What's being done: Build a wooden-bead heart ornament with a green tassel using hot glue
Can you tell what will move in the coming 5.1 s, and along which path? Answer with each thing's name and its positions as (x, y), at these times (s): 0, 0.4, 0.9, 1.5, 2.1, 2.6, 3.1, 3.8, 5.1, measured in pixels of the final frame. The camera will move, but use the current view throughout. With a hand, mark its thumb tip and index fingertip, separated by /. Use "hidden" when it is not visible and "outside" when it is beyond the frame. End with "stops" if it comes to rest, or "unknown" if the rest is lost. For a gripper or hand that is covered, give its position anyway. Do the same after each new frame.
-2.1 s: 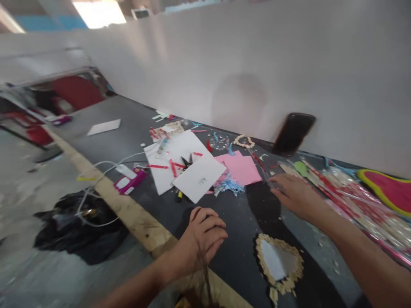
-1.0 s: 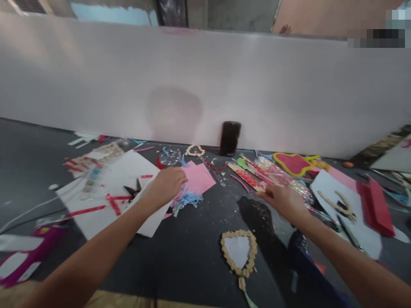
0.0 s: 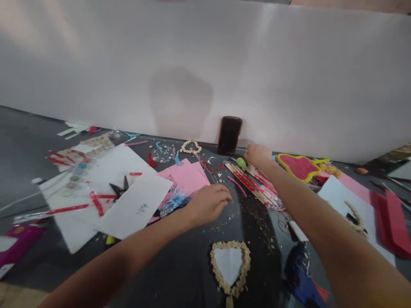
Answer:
bare wooden stick: hidden hidden hidden hidden (273, 215) outside outside outside outside
chopstick pair in red-printed wrapper: hidden (264, 166) (242, 141) (231, 179) stops
left hand: (225, 201)/(232, 202) (256, 156)/(257, 149) (239, 135)/(242, 137) (222, 164)/(222, 157) (260, 222)/(262, 232) (219, 295)/(230, 284) (222, 289)/(228, 286) (226, 291)/(228, 287) (227, 291)/(229, 292)

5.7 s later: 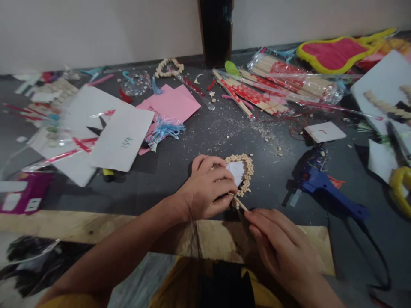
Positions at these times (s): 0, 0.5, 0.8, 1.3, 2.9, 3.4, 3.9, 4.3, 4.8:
blue hot glue gun: (322, 184) (322, 184) (322, 184) (322, 184) (369, 200) (297, 233) (290, 226) (291, 227) (297, 228)
bare wooden stick: (249, 211) (249, 210) (249, 210) (255, 212) (256, 220) stops
right hand: (257, 227)/(246, 219) (253, 223)/(245, 214) (252, 222)/(244, 213) (260, 229)/(251, 217) (343, 207)/(349, 177) (293, 245)/(287, 216) (286, 239)/(283, 211) (285, 235)/(282, 210) (290, 240)/(285, 214)

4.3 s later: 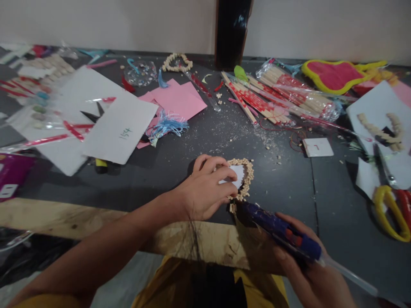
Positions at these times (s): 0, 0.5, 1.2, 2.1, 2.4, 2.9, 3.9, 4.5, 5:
blue hot glue gun: (284, 234) (290, 235) (288, 234) (347, 216) (314, 188) stops
bare wooden stick: (257, 225) (257, 225) (257, 225) (257, 225) (257, 225) (257, 225) (236, 202) (237, 200) (239, 201)
right hand: (279, 242)/(278, 217) (283, 246)/(281, 221) (280, 245)/(279, 221) (317, 215)/(343, 185) (301, 207)/(305, 190) (257, 197)/(252, 196) (238, 201)/(237, 202) (239, 199)/(239, 200) (243, 201)/(244, 201)

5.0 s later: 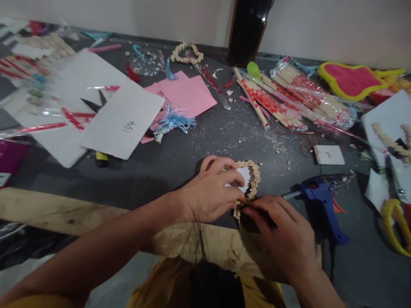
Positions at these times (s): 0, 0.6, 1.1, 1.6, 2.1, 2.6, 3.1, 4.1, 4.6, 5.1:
left hand: (238, 203)/(241, 201) (237, 201)/(237, 199) (239, 202)/(239, 200) (240, 203)/(237, 202) (237, 201)/(254, 194) stops
right hand: (251, 207)/(251, 207) (253, 204)/(248, 203) (253, 203)/(247, 203) (252, 201)/(249, 203) (253, 202)/(251, 207) (253, 202)/(252, 209) (251, 204)/(251, 210) (249, 216)/(250, 213) (251, 214)/(252, 210) (253, 203)/(254, 209)

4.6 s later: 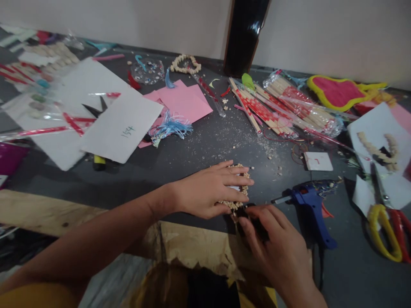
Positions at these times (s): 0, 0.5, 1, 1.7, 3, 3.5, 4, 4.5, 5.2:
bare wooden stick: (246, 216) (245, 212) (244, 211) (245, 210) (245, 208) (244, 209) (241, 208) (244, 211) (244, 210)
right hand: (243, 218)/(244, 214) (244, 207)/(246, 212) (243, 206)/(246, 211) (244, 205)/(244, 212) (245, 207)/(245, 211) (243, 206)/(243, 209) (240, 205)/(243, 212) (245, 210)/(243, 211) (243, 207)/(243, 213)

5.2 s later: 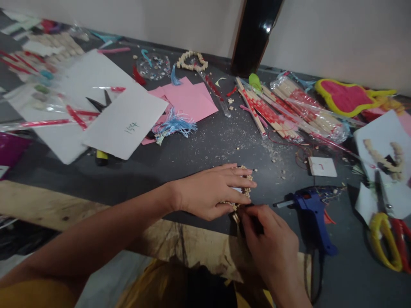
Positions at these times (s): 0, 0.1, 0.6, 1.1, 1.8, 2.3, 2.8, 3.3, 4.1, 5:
bare wooden stick: (246, 212) (246, 212) (251, 226) (269, 226) (280, 231) stops
right hand: (245, 209)/(245, 215) (247, 210)/(245, 215) (250, 232)/(250, 239) (275, 229)/(274, 230) (245, 224)/(246, 223) (250, 220)/(248, 218) (246, 211)/(246, 215) (246, 211)/(245, 214) (248, 223)/(245, 217) (293, 244)/(297, 231)

